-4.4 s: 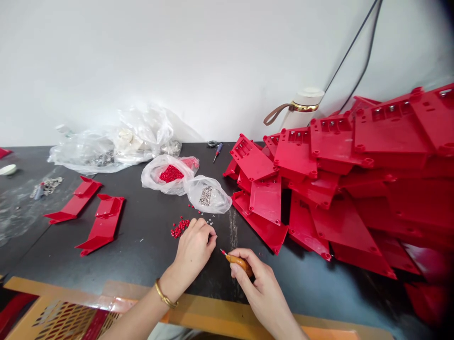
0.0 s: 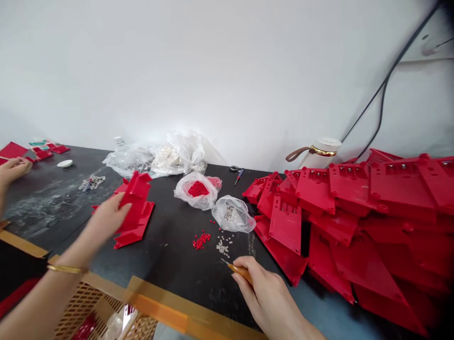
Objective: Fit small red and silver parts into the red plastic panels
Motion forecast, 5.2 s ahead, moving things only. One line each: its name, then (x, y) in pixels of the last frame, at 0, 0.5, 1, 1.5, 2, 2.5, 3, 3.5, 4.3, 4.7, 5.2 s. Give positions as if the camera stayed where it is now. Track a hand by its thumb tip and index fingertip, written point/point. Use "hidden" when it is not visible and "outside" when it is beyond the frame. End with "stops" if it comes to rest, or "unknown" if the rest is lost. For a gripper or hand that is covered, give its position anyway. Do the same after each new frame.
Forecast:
wooden-handled awl: (240, 272) (263, 294) (254, 283) (252, 283) (242, 286) (239, 289) (237, 289) (237, 290) (237, 288) (236, 287) (235, 291)
red plastic panel: (164, 218) (119, 199) (123, 207) stops
small red plastic part: hidden hidden hidden hidden (217, 268) (217, 271) (217, 274) (217, 275) (221, 276) (222, 275) (214, 273)
right hand: (237, 275)/(232, 272) (256, 291)/(253, 290) (248, 281)/(247, 279) (246, 281)/(244, 279) (238, 287)/(233, 281) (235, 292)/(228, 287) (234, 293)/(227, 287) (233, 293)/(226, 286) (232, 289)/(226, 285) (229, 287)/(226, 287) (231, 291)/(226, 290)

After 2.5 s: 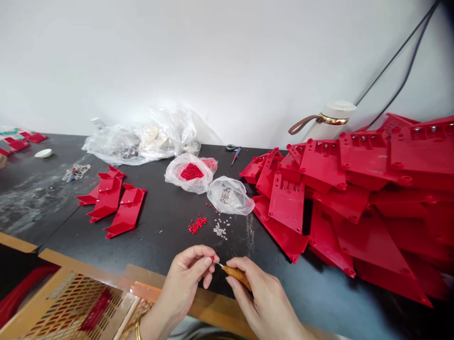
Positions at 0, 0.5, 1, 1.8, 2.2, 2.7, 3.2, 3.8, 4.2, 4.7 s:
wooden-handled awl: (236, 275) (234, 275) (234, 276) (234, 274) (233, 273) (232, 277) (233, 273) (261, 271) (262, 267) (252, 265)
small red plastic part: (212, 259) (212, 261) (212, 263) (217, 263) (218, 262) (210, 260) (218, 264) (246, 259) (247, 255) (238, 254)
left hand: (213, 256)/(213, 254) (212, 258)/(213, 259) (214, 261)/(212, 257) (217, 264)/(220, 260) (217, 261)/(220, 261) (211, 259)/(213, 262) (218, 262)/(220, 262) (225, 238)/(228, 240) (229, 237)/(231, 241) (239, 245)/(237, 254)
right hand: (233, 278)/(225, 274) (232, 279)/(223, 274) (230, 278)/(223, 272) (229, 275)/(223, 271) (226, 274)/(223, 273) (228, 278)/(223, 277) (228, 273)/(224, 275) (255, 270)/(250, 271) (256, 267)/(251, 267) (247, 265)/(243, 263)

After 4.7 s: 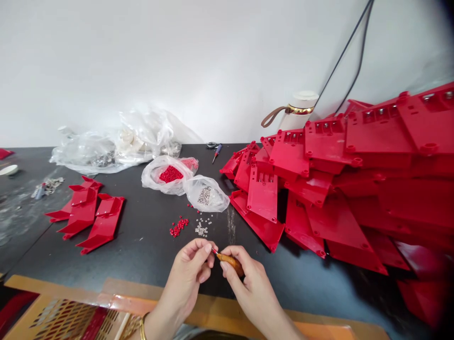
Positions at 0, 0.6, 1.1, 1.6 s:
wooden-handled awl: (229, 261) (239, 268) (250, 276) (262, 286)
small red plastic part: (214, 251) (224, 259) (236, 274) hidden
left hand: (214, 242)/(213, 252) (226, 254)/(220, 258) (226, 275)/(226, 270) (248, 275)/(241, 277)
right hand: (224, 261)/(220, 259) (235, 271)/(229, 269) unknown

